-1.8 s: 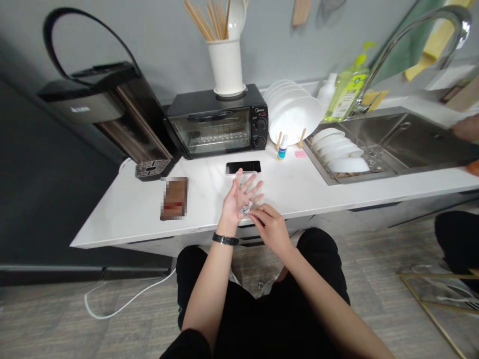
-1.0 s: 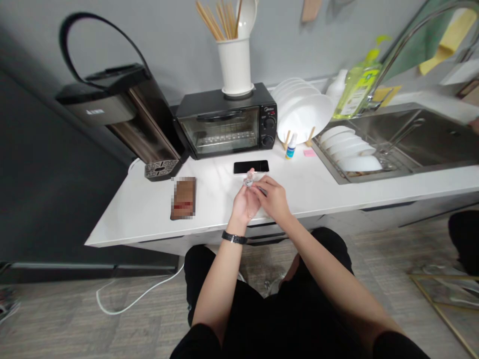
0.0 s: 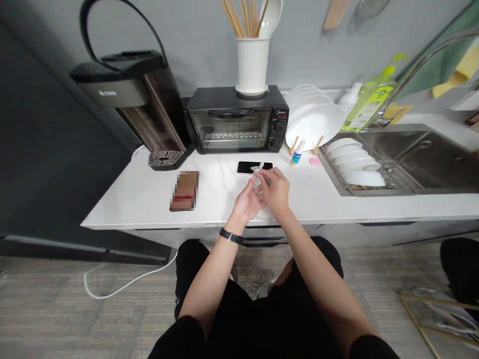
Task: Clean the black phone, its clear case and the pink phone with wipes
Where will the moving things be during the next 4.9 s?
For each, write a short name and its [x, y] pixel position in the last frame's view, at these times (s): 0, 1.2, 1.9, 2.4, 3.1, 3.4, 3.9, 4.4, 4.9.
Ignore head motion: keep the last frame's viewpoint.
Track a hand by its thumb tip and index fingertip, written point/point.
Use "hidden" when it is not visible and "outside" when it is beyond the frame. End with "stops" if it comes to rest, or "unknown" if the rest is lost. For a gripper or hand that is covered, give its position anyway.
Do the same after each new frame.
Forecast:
small crumpled wipe: [257, 175] [266, 180] [251, 203] [269, 191] [251, 203] [262, 210] [266, 175] [252, 200] [271, 194]
right hand: [261, 175]/[256, 174] [270, 183]/[265, 182] [255, 209]/[249, 208] [273, 196]/[267, 195] [256, 207]/[249, 206] [266, 215]/[260, 214] [271, 179]/[265, 177] [255, 207]/[248, 206] [274, 200]/[269, 198]

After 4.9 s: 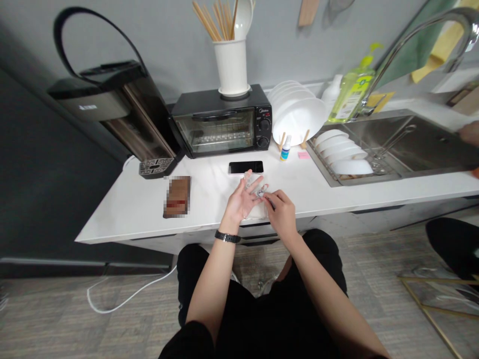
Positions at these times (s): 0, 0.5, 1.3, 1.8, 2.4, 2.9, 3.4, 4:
clear phone case: [253, 196] [250, 196] [254, 197] [249, 198] [245, 186] [246, 182] stops
small crumpled wipe: [261, 192] [245, 176] [263, 188] [244, 180] [291, 176] [288, 179] [288, 177] [259, 201]
pink phone with black screen: [245, 168] [245, 168] [245, 168] [245, 168] [245, 168] [250, 167] [244, 162] [240, 193]
left hand: [244, 179]/[250, 170] [242, 181]/[252, 173] [243, 178]/[249, 170] [242, 181]/[248, 172] [252, 189]/[254, 171] [258, 174]/[257, 160] [249, 171]/[247, 151] [232, 187]/[247, 181]
right hand: [265, 198]/[259, 197] [249, 180]/[244, 180] [266, 194]/[261, 193] [245, 189]/[240, 191] [296, 177]/[293, 180] [293, 179]/[289, 183] [294, 178]/[290, 182] [257, 199]/[255, 202]

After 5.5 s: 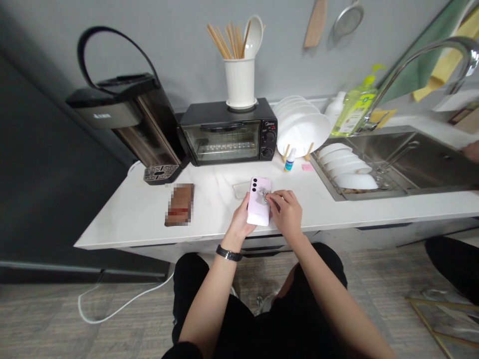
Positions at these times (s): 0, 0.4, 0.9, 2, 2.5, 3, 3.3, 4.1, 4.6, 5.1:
small crumpled wipe: [263, 195] [253, 184] [243, 205] [248, 203] [266, 196] [261, 178] [250, 191] [268, 181] [249, 192] [264, 200]
right hand: [270, 197]/[266, 197] [258, 187]/[252, 187] [249, 214]/[244, 214] [251, 210]/[246, 210] [267, 205]/[262, 204] [263, 182]/[259, 182] [252, 200]/[247, 202] [268, 187]/[264, 188] [251, 200]/[248, 201] [265, 211]/[260, 210]

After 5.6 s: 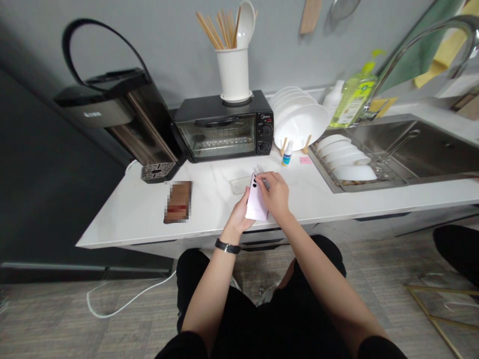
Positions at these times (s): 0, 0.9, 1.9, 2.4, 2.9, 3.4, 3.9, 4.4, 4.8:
small crumpled wipe: [259, 173] [266, 187] [259, 200] [265, 173] [247, 193] [266, 195] [264, 173] [250, 192] [264, 202]
right hand: [259, 178]/[256, 179] [266, 197]/[262, 198] [260, 211]/[256, 212] [266, 177]/[262, 179] [249, 204]/[245, 205] [265, 205]/[261, 205] [265, 176]/[261, 178] [249, 202]/[246, 203] [263, 211]/[260, 212]

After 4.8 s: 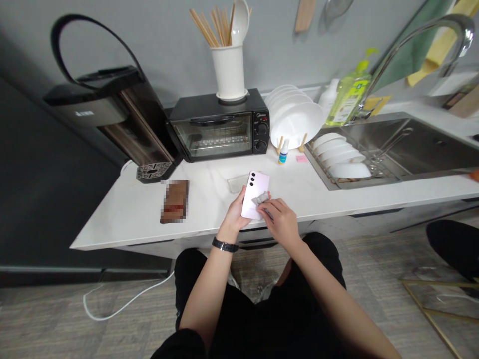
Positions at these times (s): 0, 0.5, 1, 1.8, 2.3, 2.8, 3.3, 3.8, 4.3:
small crumpled wipe: [260, 200] [265, 175] [247, 193] [266, 180] [247, 189] [265, 192] [254, 176] [284, 181] [295, 183]
left hand: [249, 186]/[264, 186] [251, 188]/[265, 187] [250, 188]/[262, 189] [248, 187]/[264, 186] [248, 186]/[259, 188] [248, 184]/[264, 186] [252, 187]/[262, 187] [264, 204]/[261, 192] [258, 199]/[252, 195]
right hand: [260, 210]/[257, 210] [265, 179]/[261, 180] [247, 203]/[245, 204] [264, 183]/[261, 184] [248, 194]/[246, 197] [265, 197]/[263, 199] [254, 179]/[253, 174] [278, 180]/[275, 182] [287, 182]/[291, 180]

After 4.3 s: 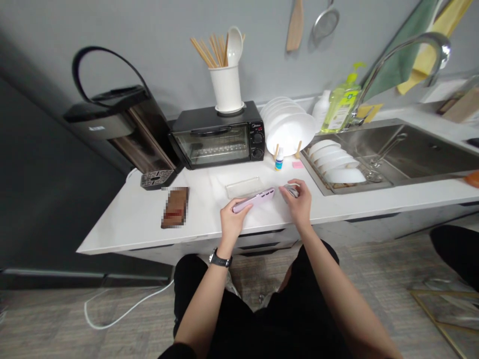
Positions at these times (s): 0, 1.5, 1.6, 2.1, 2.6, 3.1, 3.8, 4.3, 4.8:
small crumpled wipe: [288, 188] [251, 213] [245, 218] [271, 195] [254, 212] [259, 205] [271, 196] [255, 209] [257, 206]
left hand: [253, 204]/[247, 200] [249, 210]/[254, 208] [247, 211]/[254, 207] [255, 209]/[255, 205] stops
right hand: [280, 187]/[285, 185] [251, 213]/[242, 203] [246, 218]/[236, 208] [270, 195]/[264, 188] [254, 211]/[245, 202] [258, 207]/[250, 198] [269, 196]/[263, 188] [256, 210]/[248, 200] [257, 209]/[249, 199]

